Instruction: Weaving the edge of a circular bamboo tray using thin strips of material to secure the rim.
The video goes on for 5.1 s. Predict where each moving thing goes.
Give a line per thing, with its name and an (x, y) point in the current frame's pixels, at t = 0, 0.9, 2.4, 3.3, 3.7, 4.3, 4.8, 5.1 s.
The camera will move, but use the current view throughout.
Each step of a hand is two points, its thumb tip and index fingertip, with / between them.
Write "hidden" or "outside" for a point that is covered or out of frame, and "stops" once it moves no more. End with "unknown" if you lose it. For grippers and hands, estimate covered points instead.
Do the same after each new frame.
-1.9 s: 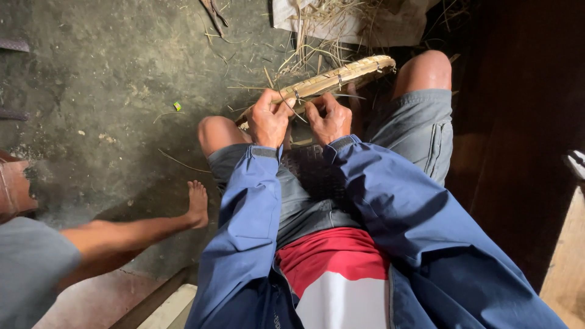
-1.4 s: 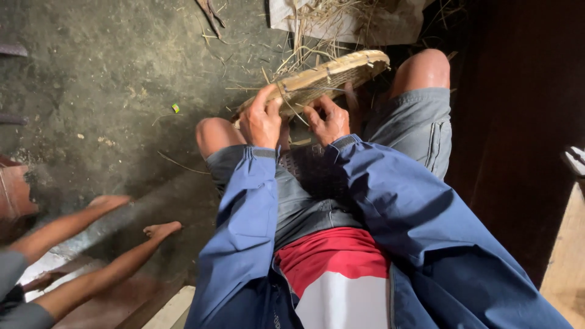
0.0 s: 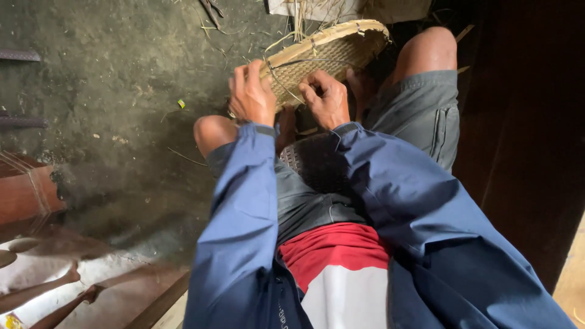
round woven bamboo tray: (313, 66) outside outside outside outside outside outside outside
thin binding strip: (306, 61) outside outside outside outside outside outside outside
left hand: (268, 79)/(262, 65) (1, 25)/outside outside outside outside outside outside outside
right hand: (304, 87)/(308, 91) (95, 21)/(100, 15) outside outside outside outside outside outside

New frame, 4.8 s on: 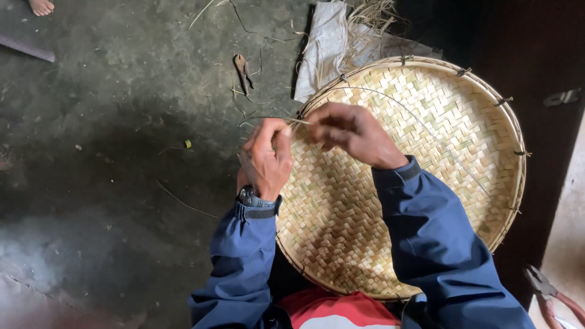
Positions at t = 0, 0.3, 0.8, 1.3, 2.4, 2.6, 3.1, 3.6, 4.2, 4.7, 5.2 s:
round woven bamboo tray: (399, 178) (402, 180) (401, 184) (402, 187) (403, 193) (402, 192) (406, 197) (400, 202) (394, 208) (392, 211) (386, 218)
thin binding strip: (393, 100) (398, 105) (399, 102) (402, 104) (401, 107) (402, 106) (406, 108) (403, 115) (397, 118) (392, 121) (391, 122)
left hand: (284, 130)/(287, 133) (276, 144)/(275, 150) (296, 135)/(297, 134) (297, 133)/(303, 135) (291, 128)/(299, 130) (302, 130)/(302, 128) (298, 126)/(301, 128) (295, 133)/(299, 133) (294, 134)/(297, 131) (280, 123)/(289, 126) (296, 133)/(292, 123)
right hand: (316, 132)/(307, 126) (327, 114)/(325, 110) (312, 121)/(316, 116) (300, 128)/(305, 122) (298, 124)/(307, 119) (301, 123)/(305, 115) (308, 132)/(306, 128) (313, 136)/(310, 134) (303, 137)/(307, 133) (309, 142)/(307, 136) (322, 148)/(319, 141)

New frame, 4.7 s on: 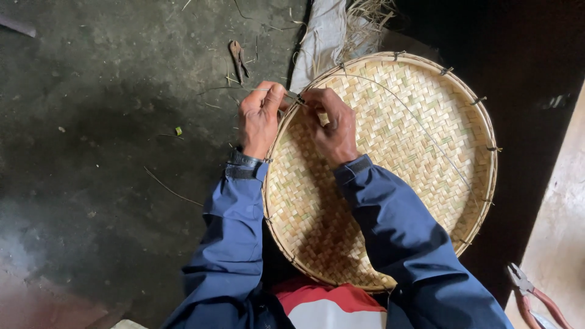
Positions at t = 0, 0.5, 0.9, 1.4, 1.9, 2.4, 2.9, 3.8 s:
round woven bamboo tray: (379, 172) (374, 180) (358, 130) (344, 82) (320, 162) (328, 180) (313, 193) (310, 184)
thin binding strip: (382, 87) (380, 89) (431, 114) (385, 143) (356, 161) (337, 173) (323, 196) (343, 182)
left hand: (279, 86)/(287, 92) (294, 96)/(289, 90) (278, 77)/(267, 53) (301, 110)/(308, 88) (303, 164)/(313, 148) (316, 182)/(322, 178) (297, 198)/(298, 191) (294, 198)/(293, 191)
right hand: (306, 107)/(305, 99) (317, 114)/(314, 107) (370, 78)/(363, 71) (314, 106)/(313, 89) (313, 151)/(317, 147) (348, 169)/(355, 172) (344, 188)/(350, 193) (358, 181)/(361, 185)

